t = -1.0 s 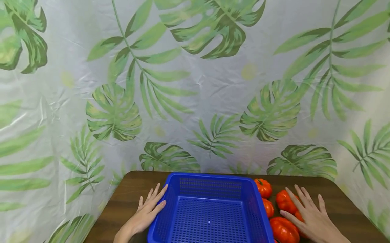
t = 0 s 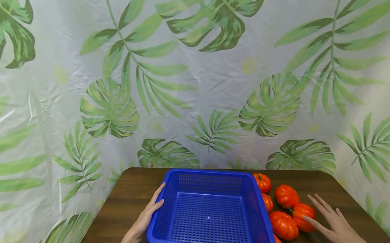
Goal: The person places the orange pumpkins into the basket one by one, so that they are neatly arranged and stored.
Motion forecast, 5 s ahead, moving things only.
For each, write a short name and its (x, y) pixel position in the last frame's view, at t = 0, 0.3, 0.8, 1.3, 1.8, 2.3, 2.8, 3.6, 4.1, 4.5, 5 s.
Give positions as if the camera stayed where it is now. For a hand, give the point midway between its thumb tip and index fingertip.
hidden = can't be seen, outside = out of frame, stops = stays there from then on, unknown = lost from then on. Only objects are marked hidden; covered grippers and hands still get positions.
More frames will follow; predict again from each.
small orange pumpkin: (303, 217) (303, 217) (304, 217) (307, 219) (311, 221) (315, 225) (309, 207) (266, 179) (234, 170) (212, 170) (191, 179)
right hand: (307, 201) (303, 207) (302, 210) (307, 212) (308, 212) (315, 216) (310, 202) (270, 173) (239, 166) (216, 166) (195, 175)

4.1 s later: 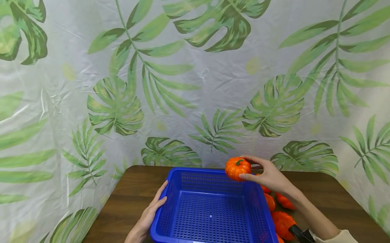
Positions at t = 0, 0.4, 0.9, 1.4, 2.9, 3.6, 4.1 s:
small orange pumpkin: (238, 169) (216, 169) (195, 177) (188, 185) (185, 195) stops
right hand: (242, 165) (220, 165) (198, 173) (190, 182) (189, 191) (200, 182) (224, 173)

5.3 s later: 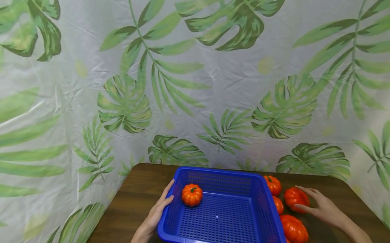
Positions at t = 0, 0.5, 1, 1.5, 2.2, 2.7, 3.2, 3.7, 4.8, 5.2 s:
small orange pumpkin: (296, 200) (296, 199) (298, 201) (307, 206) (310, 209) (309, 205) (310, 207) (307, 205) (307, 211) (306, 212)
right hand: (296, 195) (290, 194) (291, 194) (306, 196) (310, 199) (307, 199) (309, 202) (304, 199) (307, 206) (308, 207)

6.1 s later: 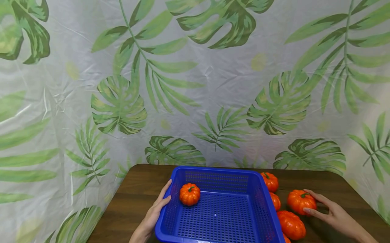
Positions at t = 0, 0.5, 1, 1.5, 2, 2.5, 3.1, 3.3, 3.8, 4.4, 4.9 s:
small orange pumpkin: (302, 202) (296, 188) (276, 176) (258, 168) (247, 165) (234, 166) (219, 169) (214, 173) (209, 180) (209, 191) (211, 196)
right hand: (305, 197) (299, 184) (282, 172) (264, 164) (253, 161) (239, 162) (224, 165) (219, 169) (213, 175) (212, 186) (214, 192)

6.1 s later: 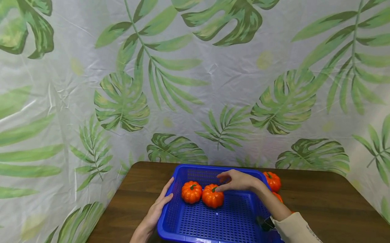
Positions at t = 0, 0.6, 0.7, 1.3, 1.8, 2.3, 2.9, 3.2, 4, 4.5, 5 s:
small orange pumpkin: (272, 182) (272, 182) (272, 182) (272, 182) (272, 182) (273, 181) (272, 181) (273, 182) (275, 184) (277, 185) (286, 185)
right hand: (218, 184) (241, 169) (248, 167) (275, 171) (277, 176) (275, 177) (273, 177) (274, 179) (275, 179) (279, 182) (289, 180)

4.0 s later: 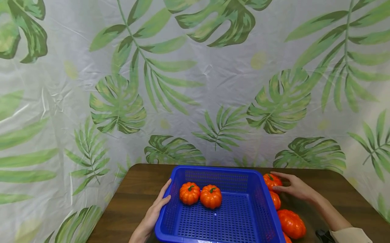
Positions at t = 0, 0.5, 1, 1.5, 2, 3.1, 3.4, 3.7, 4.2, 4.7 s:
small orange pumpkin: (272, 184) (274, 184) (283, 184) (276, 172) (259, 172) (235, 192) (234, 195) stops
right hand: (273, 179) (276, 181) (286, 179) (281, 169) (264, 168) (236, 186) (236, 190) (236, 192) (236, 193) (242, 182)

